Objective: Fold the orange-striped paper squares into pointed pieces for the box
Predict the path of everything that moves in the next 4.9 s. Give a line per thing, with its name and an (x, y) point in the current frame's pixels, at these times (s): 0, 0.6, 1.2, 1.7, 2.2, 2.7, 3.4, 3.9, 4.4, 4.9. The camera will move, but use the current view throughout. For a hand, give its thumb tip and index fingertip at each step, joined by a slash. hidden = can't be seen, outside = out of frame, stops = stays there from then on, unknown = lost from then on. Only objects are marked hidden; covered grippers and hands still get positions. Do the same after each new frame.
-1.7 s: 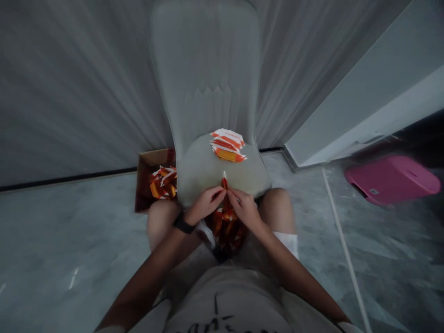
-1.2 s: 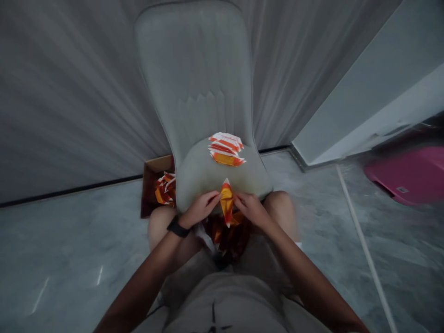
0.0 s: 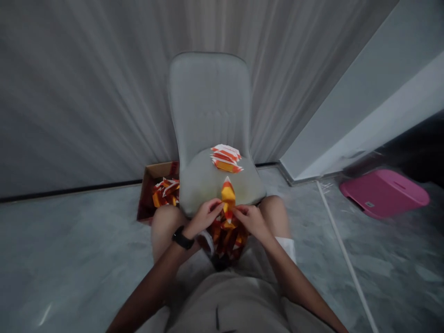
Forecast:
orange and gold folded paper: (228, 199) (225, 188) (188, 173) (151, 178) hidden hidden hidden hidden hidden hidden
orange and gold folded paper: hidden hidden hidden hidden (223, 166) (223, 166) (220, 164) (216, 166) stops
left hand: (225, 205)/(224, 209) (224, 198)/(224, 204) (188, 183)/(188, 189) (153, 183)/(152, 189) (159, 164)/(164, 171) (220, 172)/(219, 178) (216, 167)/(216, 171) stops
right hand: (233, 207)/(230, 213) (230, 196)/(228, 203) (226, 184)/(226, 192) (225, 181)/(227, 188) (228, 179)/(226, 185) (231, 170)/(232, 164) (228, 164)/(226, 164) (219, 171)/(217, 167) stops

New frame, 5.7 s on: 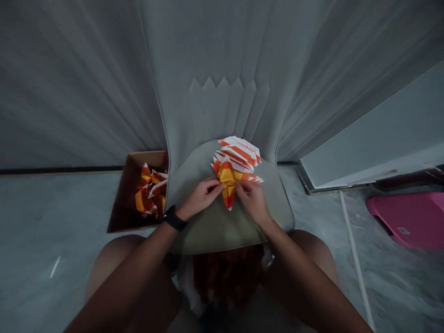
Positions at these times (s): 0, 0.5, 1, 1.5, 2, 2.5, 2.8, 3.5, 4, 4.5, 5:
orange and gold folded paper: (228, 185) (229, 183) (229, 178) (228, 176) (229, 181) (228, 192) (228, 194) (124, 184) hidden hidden hidden
left hand: (226, 184)/(223, 193) (225, 177)/(223, 184) (227, 182)/(225, 188) (225, 181)/(224, 185) (226, 184)/(225, 188) (226, 180)/(224, 187) (226, 181)/(222, 190) (116, 184)/(117, 194) (140, 181)/(148, 184) (215, 183)/(216, 188) (229, 175)/(225, 171)
right hand: (236, 182)/(233, 189) (237, 182)/(233, 187) (232, 184)/(231, 193) (233, 188)/(232, 195) (234, 182)/(233, 188) (233, 182)/(229, 186) (234, 181)/(231, 190) (216, 206)/(217, 212) (223, 201)/(220, 206) (234, 182)/(235, 173) (233, 183)/(232, 178)

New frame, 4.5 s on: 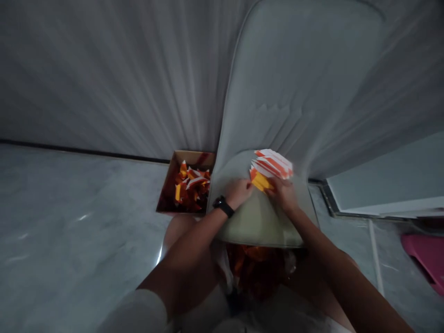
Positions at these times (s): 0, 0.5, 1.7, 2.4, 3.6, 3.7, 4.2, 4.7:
orange and gold folded paper: (261, 182) (265, 179) (265, 191) (270, 183) (275, 192) (274, 193) (269, 186) (275, 182)
left hand: (256, 185)/(254, 189) (269, 180)/(263, 176) (267, 176)/(268, 170) (273, 175)/(268, 179) (274, 183)/(271, 188) (273, 183)/(270, 187) (269, 176)/(266, 181) (275, 182)/(268, 188)
right hand: (268, 187)/(269, 180) (273, 187)/(271, 183) (266, 193)/(261, 184) (273, 185)/(267, 178) (282, 180)/(273, 185) (280, 180)/(274, 188) (274, 182)/(272, 193) (280, 180)/(276, 189)

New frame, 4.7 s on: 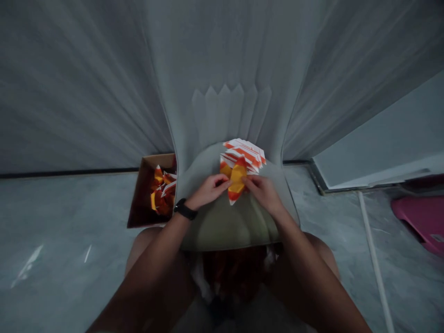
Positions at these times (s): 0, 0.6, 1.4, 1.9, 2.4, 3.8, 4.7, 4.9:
orange and gold folded paper: (237, 180) (236, 177) (206, 218) (143, 186) hidden hidden hidden hidden
left hand: (235, 181)/(231, 187) (232, 177)/(227, 185) (200, 225)/(199, 223) (140, 192)/(137, 198) unknown
right hand: (242, 177)/(242, 187) (240, 181)/(239, 189) (233, 237)/(233, 235) (227, 231)/(228, 234) (239, 204)/(236, 207) (231, 179)/(227, 180) (235, 175)/(233, 176) (242, 174)/(237, 179)

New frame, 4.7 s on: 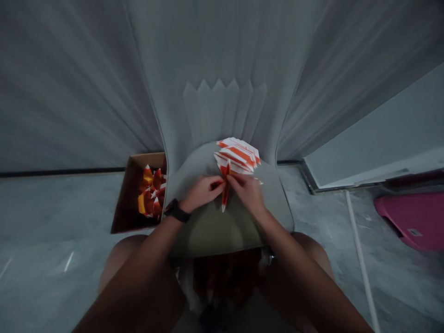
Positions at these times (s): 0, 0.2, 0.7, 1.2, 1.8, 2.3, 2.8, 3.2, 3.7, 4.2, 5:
orange and gold folded paper: (225, 187) (229, 185) (229, 191) (231, 192) (232, 180) (227, 174) (228, 170) (229, 169) (229, 168) (234, 170) (134, 191)
left hand: (224, 184)/(224, 189) (226, 182)/(225, 187) (228, 180)/(226, 182) (226, 177)/(225, 183) (228, 180)/(227, 186) (222, 175)/(221, 181) (227, 182)/(226, 185) (226, 181)/(223, 186) (226, 179)/(224, 184) (229, 184)/(228, 187) (130, 198)/(131, 202)
right hand: (229, 175)/(226, 176) (236, 174)/(231, 180) (231, 179)/(228, 184) (239, 177)/(233, 182) (238, 177)/(235, 182) (232, 174)/(229, 179) (233, 176)/(231, 184) (233, 177)/(231, 182) (232, 180)/(230, 184) (239, 184)/(233, 186) (216, 197)/(215, 200)

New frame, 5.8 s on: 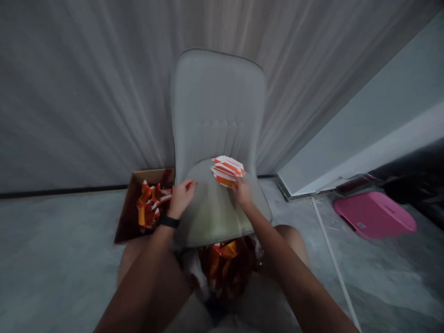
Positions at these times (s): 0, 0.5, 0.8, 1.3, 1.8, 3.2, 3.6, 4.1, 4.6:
orange and gold folded paper: (226, 182) (229, 186) (227, 189) (222, 187) (223, 194) (224, 194) (223, 195) (227, 196) (222, 191)
left hand: (194, 181)/(196, 183) (212, 188)/(214, 192) (223, 184)/(222, 184) (224, 186)/(224, 187) (222, 187)/(222, 187) (222, 187)/(220, 191) (221, 182)/(219, 186) (224, 182)/(222, 186) (219, 179)/(218, 183)
right hand: (232, 183)/(232, 177) (232, 193)/(233, 184) (233, 188)/(231, 187) (225, 188)/(220, 187) (225, 189)/(221, 189) (227, 183)/(227, 192) (227, 185)/(224, 191) (229, 180)/(229, 192) (227, 185)/(228, 193)

